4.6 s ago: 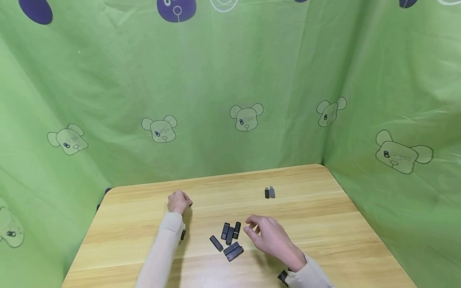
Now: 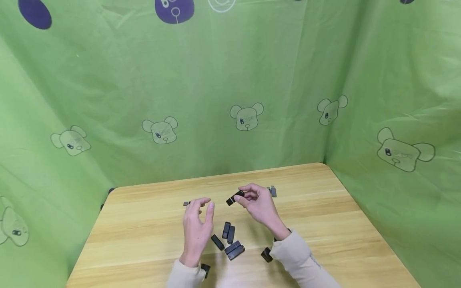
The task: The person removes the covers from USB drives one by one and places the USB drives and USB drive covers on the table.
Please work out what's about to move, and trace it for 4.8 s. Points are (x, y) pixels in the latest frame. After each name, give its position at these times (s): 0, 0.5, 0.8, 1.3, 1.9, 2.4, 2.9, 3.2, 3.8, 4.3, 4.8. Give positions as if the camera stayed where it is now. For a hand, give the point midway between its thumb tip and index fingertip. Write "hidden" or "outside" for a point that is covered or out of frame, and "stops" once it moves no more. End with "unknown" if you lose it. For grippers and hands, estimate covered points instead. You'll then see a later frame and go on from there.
black USB drive with silver band: (237, 196) (235, 197) (232, 201) (228, 206) (247, 194) (249, 188) (252, 184) (254, 179) (261, 178) (260, 183) (262, 189)
small black USB cap: (230, 202) (225, 200) (222, 202) (218, 206) (180, 195) (186, 200) (187, 201) (188, 202) stops
left hand: (223, 201) (236, 200) (236, 201) (231, 204) (193, 196) (201, 200) (201, 202) (203, 202) stops
right hand: (247, 194) (246, 196) (244, 200) (241, 208) (263, 197) (264, 190) (267, 181) (271, 181) (274, 182) (272, 188) (273, 193)

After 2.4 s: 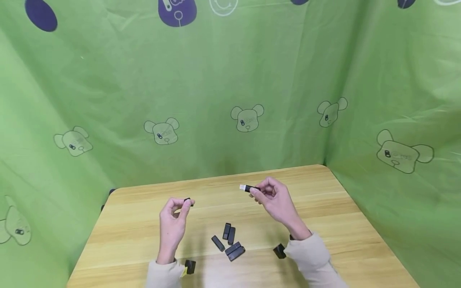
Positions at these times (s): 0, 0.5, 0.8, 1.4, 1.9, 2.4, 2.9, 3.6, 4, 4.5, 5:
black USB drive with silver band: (249, 189) (253, 185) (255, 180) (262, 179) (261, 184) (263, 190) (263, 194) stops
right hand: (265, 190) (268, 182) (271, 183) (274, 184) (272, 189) (273, 194) (273, 198) (273, 200) (275, 200) (271, 196) (270, 201)

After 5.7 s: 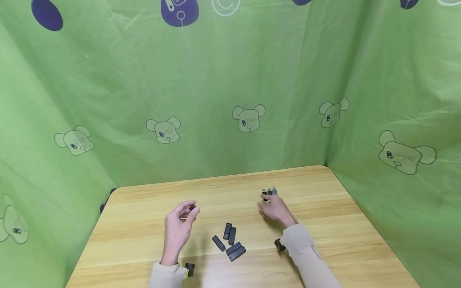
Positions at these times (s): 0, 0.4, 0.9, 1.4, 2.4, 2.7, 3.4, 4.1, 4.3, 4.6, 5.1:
small black USB cap: (192, 207) (186, 202) (192, 199) (192, 196) (200, 198) (200, 200) (199, 202) (197, 202) stops
left hand: (209, 204) (202, 199) (206, 197) (205, 196) (213, 198) (213, 199) (212, 202) (210, 203) (209, 203) (208, 201) (204, 194)
right hand: (270, 198) (269, 194) (266, 194) (263, 199) (255, 215) (256, 226) (257, 235) (260, 235) (260, 235) (261, 234) (262, 230)

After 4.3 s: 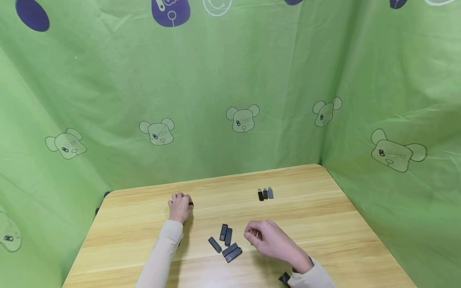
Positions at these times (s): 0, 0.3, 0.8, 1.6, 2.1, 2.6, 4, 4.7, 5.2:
black USB drive with blue neck: (232, 248) (232, 248) (232, 248) (232, 248) (232, 248) (232, 248) (229, 248) (226, 246) (221, 219)
left hand: (204, 204) (204, 203) (200, 195) (195, 204) (198, 209) (202, 213) (202, 217) (205, 217) (214, 212)
right hand: (256, 235) (257, 235) (258, 231) (252, 227) (246, 231) (241, 237) (240, 250) (241, 243) (238, 221)

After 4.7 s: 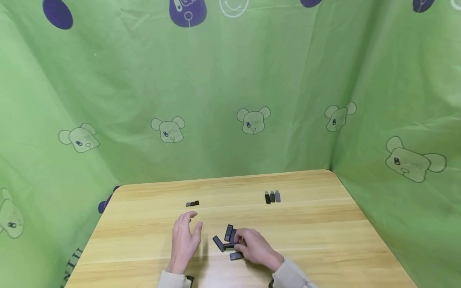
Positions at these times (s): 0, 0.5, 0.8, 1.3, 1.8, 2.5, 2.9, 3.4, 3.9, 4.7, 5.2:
black USB drive with blue neck: (230, 246) (227, 219) (227, 212) (226, 212) (224, 215) (227, 216) (230, 218) (230, 220) stops
small black USB cap: hidden hidden hidden hidden hidden (238, 212) (233, 209) (229, 210) (229, 209) (224, 216) (223, 218)
left hand: (211, 217) (220, 212) (225, 210) (232, 208) (234, 211) (237, 218) (243, 224) (244, 226) (241, 223) (238, 216) (236, 218)
right hand: (246, 245) (244, 223) (244, 216) (243, 216) (240, 218) (242, 214) (240, 212) (238, 215) (238, 217) (236, 223) (235, 225)

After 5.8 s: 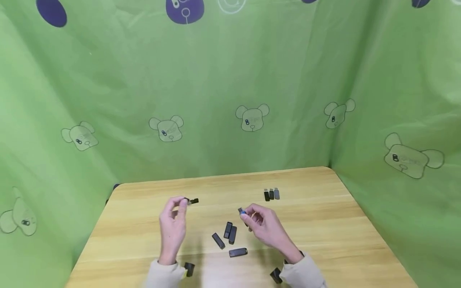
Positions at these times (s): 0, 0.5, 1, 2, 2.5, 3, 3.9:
black USB drive with blue neck: (244, 215) (255, 192) (259, 181) (261, 196) stops
small black USB cap: (186, 200) (199, 208) (199, 208) (202, 209) (200, 209) (198, 210) (196, 196)
left hand: (199, 199) (211, 204) (213, 204) (215, 208) (214, 207) (212, 209) (209, 195)
right hand: (252, 218) (263, 194) (270, 188) (271, 200) (273, 200) (270, 202) (263, 201)

